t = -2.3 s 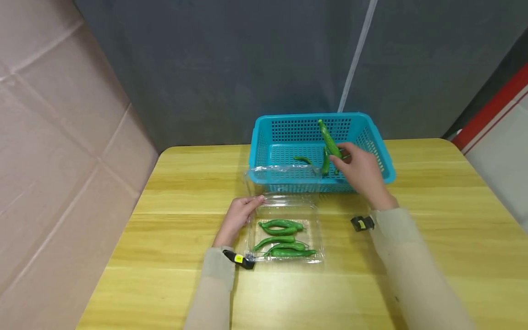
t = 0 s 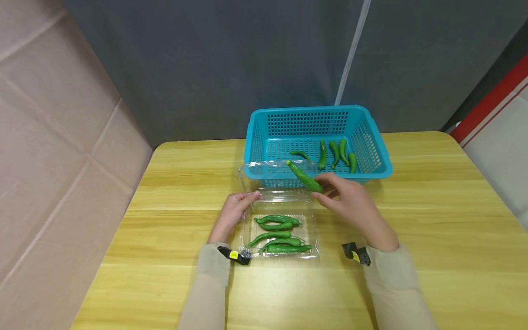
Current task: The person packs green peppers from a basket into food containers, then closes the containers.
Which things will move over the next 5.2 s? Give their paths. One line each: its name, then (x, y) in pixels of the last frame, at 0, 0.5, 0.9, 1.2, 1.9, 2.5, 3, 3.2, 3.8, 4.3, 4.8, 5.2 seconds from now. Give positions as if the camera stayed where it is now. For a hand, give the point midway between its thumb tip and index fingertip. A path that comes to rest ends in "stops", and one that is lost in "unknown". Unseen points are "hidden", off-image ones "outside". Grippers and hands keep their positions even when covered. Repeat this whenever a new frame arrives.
large green pepper: (304, 178) (288, 192) (282, 200) (280, 203) (276, 210) (276, 213) (276, 215) (277, 215) (278, 212) stops
right hand: (314, 190) (298, 201) (293, 207) (291, 209) (289, 215) (290, 216) (290, 216) (291, 217) (288, 212) (289, 207) (296, 198) (314, 189)

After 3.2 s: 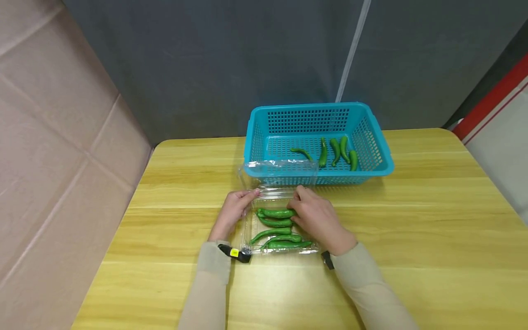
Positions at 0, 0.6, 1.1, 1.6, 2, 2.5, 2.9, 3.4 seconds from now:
right hand: (291, 215) (289, 210) (289, 205) (297, 196) (314, 187) (327, 175) (342, 167) (343, 167)

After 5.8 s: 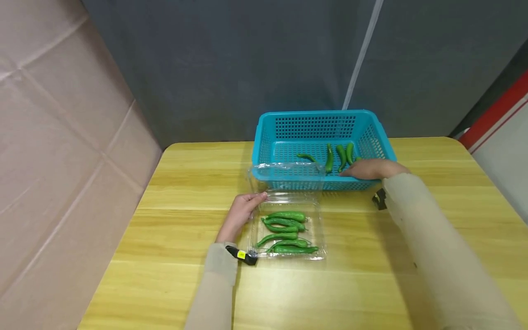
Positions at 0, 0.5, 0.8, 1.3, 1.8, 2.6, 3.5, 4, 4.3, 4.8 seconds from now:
slender green pepper: hidden hidden hidden (338, 172) (336, 160) (338, 143) (341, 156) (346, 163) (342, 170) (320, 183)

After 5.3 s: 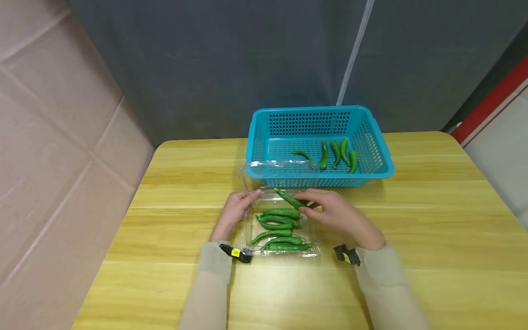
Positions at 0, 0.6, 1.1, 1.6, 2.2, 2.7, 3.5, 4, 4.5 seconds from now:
slender green pepper: (291, 200) (280, 211) (278, 214) (278, 215) (278, 217) (278, 217) stops
right hand: (297, 205) (285, 214) (282, 217) (282, 217) (283, 218) (283, 219) (284, 213) (292, 205) (307, 196)

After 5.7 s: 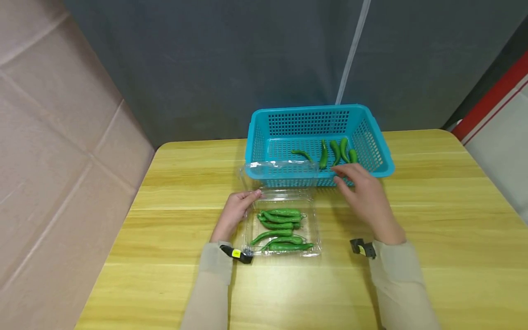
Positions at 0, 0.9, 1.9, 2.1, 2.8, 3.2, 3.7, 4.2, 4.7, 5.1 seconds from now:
right hand: (335, 174) (323, 163) (313, 159) (311, 160) (310, 166) (312, 170) (314, 165) (315, 156) (324, 148) (331, 144)

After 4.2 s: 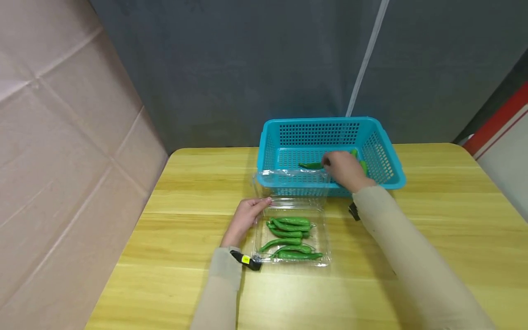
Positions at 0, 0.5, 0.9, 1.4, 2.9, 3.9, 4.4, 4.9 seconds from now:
pair of green peppers: (315, 166) (322, 165) (333, 167) (340, 157) (349, 179) (303, 207) (285, 227) (282, 235)
right hand: (325, 165) (334, 158) (341, 154) (352, 139) (384, 172) (331, 201) (305, 220) (295, 228)

